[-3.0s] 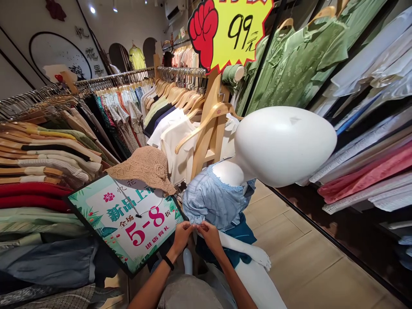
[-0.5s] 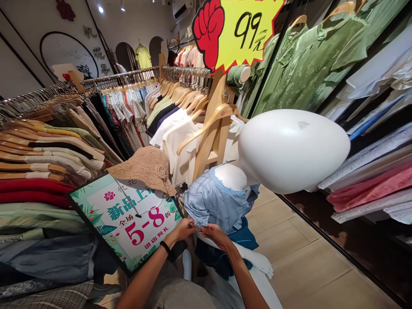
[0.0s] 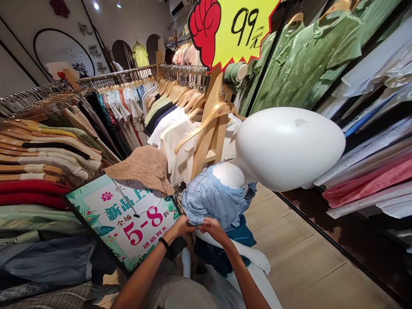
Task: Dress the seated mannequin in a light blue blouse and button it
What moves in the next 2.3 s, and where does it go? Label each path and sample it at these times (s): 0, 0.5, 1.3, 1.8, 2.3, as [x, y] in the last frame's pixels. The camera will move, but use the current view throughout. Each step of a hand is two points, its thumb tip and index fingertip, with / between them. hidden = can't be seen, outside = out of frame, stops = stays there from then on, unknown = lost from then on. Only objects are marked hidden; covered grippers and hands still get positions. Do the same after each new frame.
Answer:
light blue blouse: [214, 201] [214, 200] [216, 201] [218, 204] [226, 209]
left hand: [197, 228]/[191, 229] [198, 226]/[193, 229] [195, 221]/[193, 226] [200, 233]/[199, 237] [206, 184]/[203, 182]
right hand: [198, 227]/[199, 227] [196, 225]/[199, 225] [195, 230]/[197, 229] [263, 232]/[260, 229] unknown

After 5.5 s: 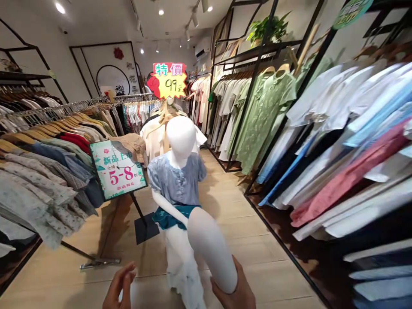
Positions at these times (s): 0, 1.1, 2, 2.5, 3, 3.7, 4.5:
light blue blouse: [178, 179] [189, 183] [195, 174] [198, 174] [197, 173] [197, 175] [195, 175]
white mannequin arm: [216, 257] [277, 187] [234, 168] [228, 162] [233, 162] [235, 168] [236, 172]
left hand: [128, 272]/[131, 265] [209, 161]/[206, 157] [193, 148]/[192, 149] [204, 159]/[197, 154] [198, 154]/[195, 156] [208, 163]/[201, 155] [201, 152]/[201, 153]
right hand: [215, 277]/[225, 253] [278, 191]/[272, 182] [231, 170]/[224, 165] [221, 162]/[216, 156] [227, 163]/[223, 158] [230, 170]/[225, 163] [231, 172]/[226, 166]

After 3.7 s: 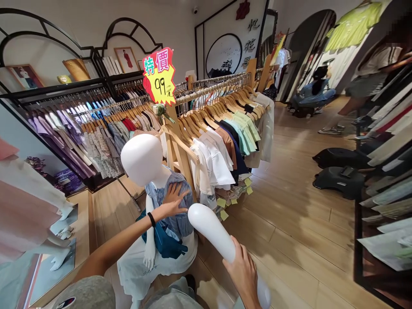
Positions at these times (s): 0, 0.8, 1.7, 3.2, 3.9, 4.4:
white mannequin arm: [242, 266] [235, 273] [217, 241] [201, 238] [183, 237] hidden
left hand: [187, 207]/[187, 190] [188, 187]/[193, 188] [173, 201]/[191, 187] stops
right hand: [232, 256]/[231, 238] [229, 262]/[228, 241] [209, 233]/[214, 218] [196, 225]/[211, 224] [182, 225]/[196, 224] unknown

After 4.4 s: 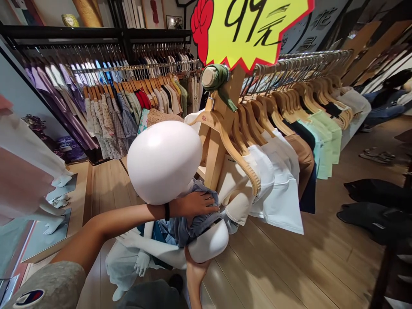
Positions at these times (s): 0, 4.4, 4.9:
light blue blouse: [191, 223] [193, 208] [193, 207]
left hand: [192, 223]/[219, 209] [225, 213]/[227, 217] unknown

